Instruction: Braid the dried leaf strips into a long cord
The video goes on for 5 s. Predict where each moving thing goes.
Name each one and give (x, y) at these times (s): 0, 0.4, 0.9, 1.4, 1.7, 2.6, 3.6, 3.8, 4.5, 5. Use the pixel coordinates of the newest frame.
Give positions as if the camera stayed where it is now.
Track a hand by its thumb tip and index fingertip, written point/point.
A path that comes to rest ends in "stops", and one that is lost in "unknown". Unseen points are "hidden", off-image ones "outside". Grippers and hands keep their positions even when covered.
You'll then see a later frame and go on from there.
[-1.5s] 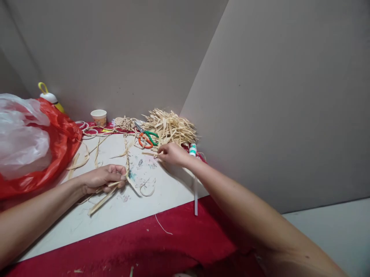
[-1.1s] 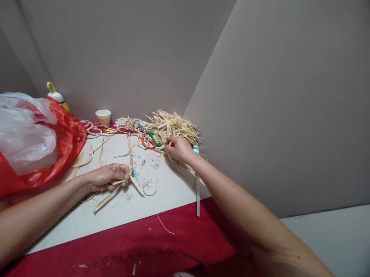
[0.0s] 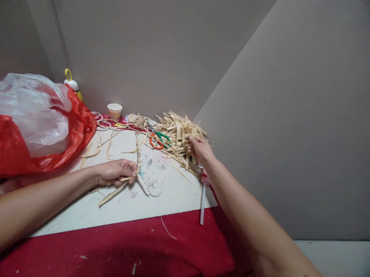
dried leaf strip: hidden hidden (193, 134) (200, 126) (204, 119) (169, 194) (154, 181) (154, 180) (162, 197) (163, 196)
left hand: (139, 176)/(134, 175) (139, 176)/(134, 174) (140, 176)/(136, 175) (139, 176)/(135, 175) (139, 177)/(136, 176) (142, 176)/(140, 177) (143, 176)/(143, 179) stops
right hand: (188, 138)/(186, 140) (197, 138)/(192, 135) (194, 131)/(190, 134) unknown

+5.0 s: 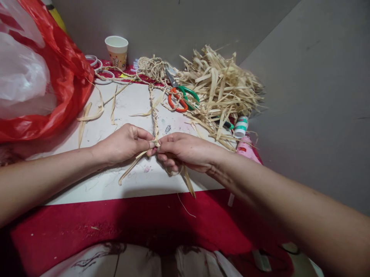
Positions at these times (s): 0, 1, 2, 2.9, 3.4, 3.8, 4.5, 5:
dried leaf strip: (187, 178) (182, 181) (189, 191) (184, 187) (182, 185) (182, 185) (183, 186) (179, 185)
thin dried leaf strip: (141, 115) (141, 115) (141, 115) (141, 115) (141, 115) (148, 112) (141, 101) (102, 157)
left hand: (156, 149)/(156, 154) (157, 143)/(159, 150) (153, 143)/(153, 153) (143, 139)/(144, 145) (134, 108)/(135, 111) (146, 115)/(144, 116) (140, 105)/(135, 110) (144, 151)/(138, 151)
right hand: (154, 152)/(152, 155) (151, 141)/(161, 156) (155, 148)/(161, 162) (154, 148)/(160, 161) (152, 149)/(158, 163) stops

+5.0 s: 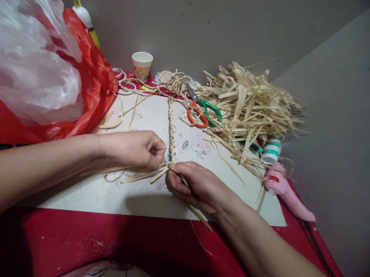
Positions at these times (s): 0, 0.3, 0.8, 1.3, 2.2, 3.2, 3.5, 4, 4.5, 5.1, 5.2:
thin dried leaf strip: (119, 168) (121, 167) (134, 163) (110, 164) hidden hidden hidden hidden hidden hidden hidden
left hand: (162, 168)/(155, 167) (162, 165)/(158, 164) (163, 167)/(163, 161) (163, 163)/(161, 166) (164, 162)/(159, 170) unknown
right hand: (168, 167)/(175, 186) (168, 167)/(176, 187) (168, 166)/(174, 186) (167, 164)/(175, 186) (167, 164)/(175, 187) (172, 160)/(182, 186) (170, 161)/(174, 179) (169, 163)/(175, 180) (168, 164)/(175, 180) (168, 167)/(175, 181) (168, 167)/(175, 181)

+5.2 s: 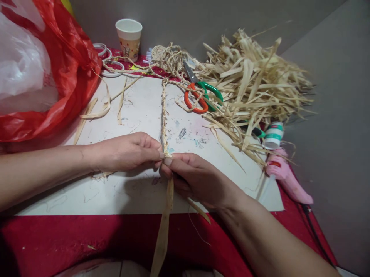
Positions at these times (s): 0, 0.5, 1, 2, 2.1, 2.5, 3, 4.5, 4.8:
left hand: (168, 159)/(162, 173) (165, 159)/(161, 174) (165, 162)/(151, 168) (167, 163)/(166, 175) (168, 163)/(166, 174) (169, 163)/(158, 174) (162, 165)/(156, 177) (151, 179)/(153, 181) (167, 163)/(163, 174)
right hand: (161, 161)/(169, 177) (160, 160)/(165, 178) (170, 162)/(180, 184) (139, 227)/(151, 229) (140, 238)/(154, 237) (160, 168)/(164, 168) (160, 158)/(174, 175) unknown

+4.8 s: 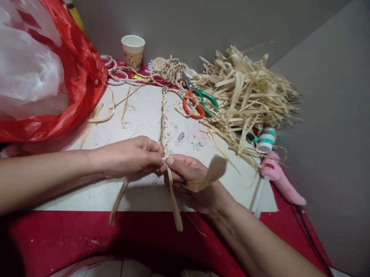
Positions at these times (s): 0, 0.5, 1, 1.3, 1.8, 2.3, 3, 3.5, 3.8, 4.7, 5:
left hand: (168, 163)/(165, 172) (164, 161)/(163, 176) (167, 161)/(163, 174) (170, 163)/(161, 172) (165, 162)/(156, 172) (168, 163)/(161, 174) (173, 161)/(164, 174) (169, 164)/(164, 175) (169, 164)/(163, 176) (162, 162)/(152, 172) (157, 175)/(148, 181)
right hand: (163, 158)/(164, 173) (160, 164)/(163, 175) (163, 164)/(163, 177) (164, 164)/(169, 179) (169, 169)/(174, 188) (166, 180)/(163, 183) (165, 161)/(171, 178) (165, 174)/(168, 175) (163, 172)/(169, 179) (164, 169)/(173, 185) (165, 166)/(175, 184)

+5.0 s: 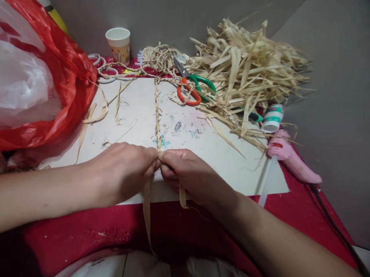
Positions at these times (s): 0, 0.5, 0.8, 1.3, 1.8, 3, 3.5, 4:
left hand: (152, 167)/(144, 174) (144, 197)/(150, 192) (153, 156)/(151, 165) (156, 157)/(160, 171) (165, 154)/(160, 170) (163, 159)/(153, 169) (163, 157)/(158, 166) (164, 154)/(158, 164)
right hand: (159, 157)/(169, 174) (156, 157)/(159, 173) (157, 159)/(162, 170) (156, 158)/(162, 171) (161, 159)/(166, 174) (159, 170)/(162, 182) (153, 183)/(160, 189) (179, 149)/(174, 147)

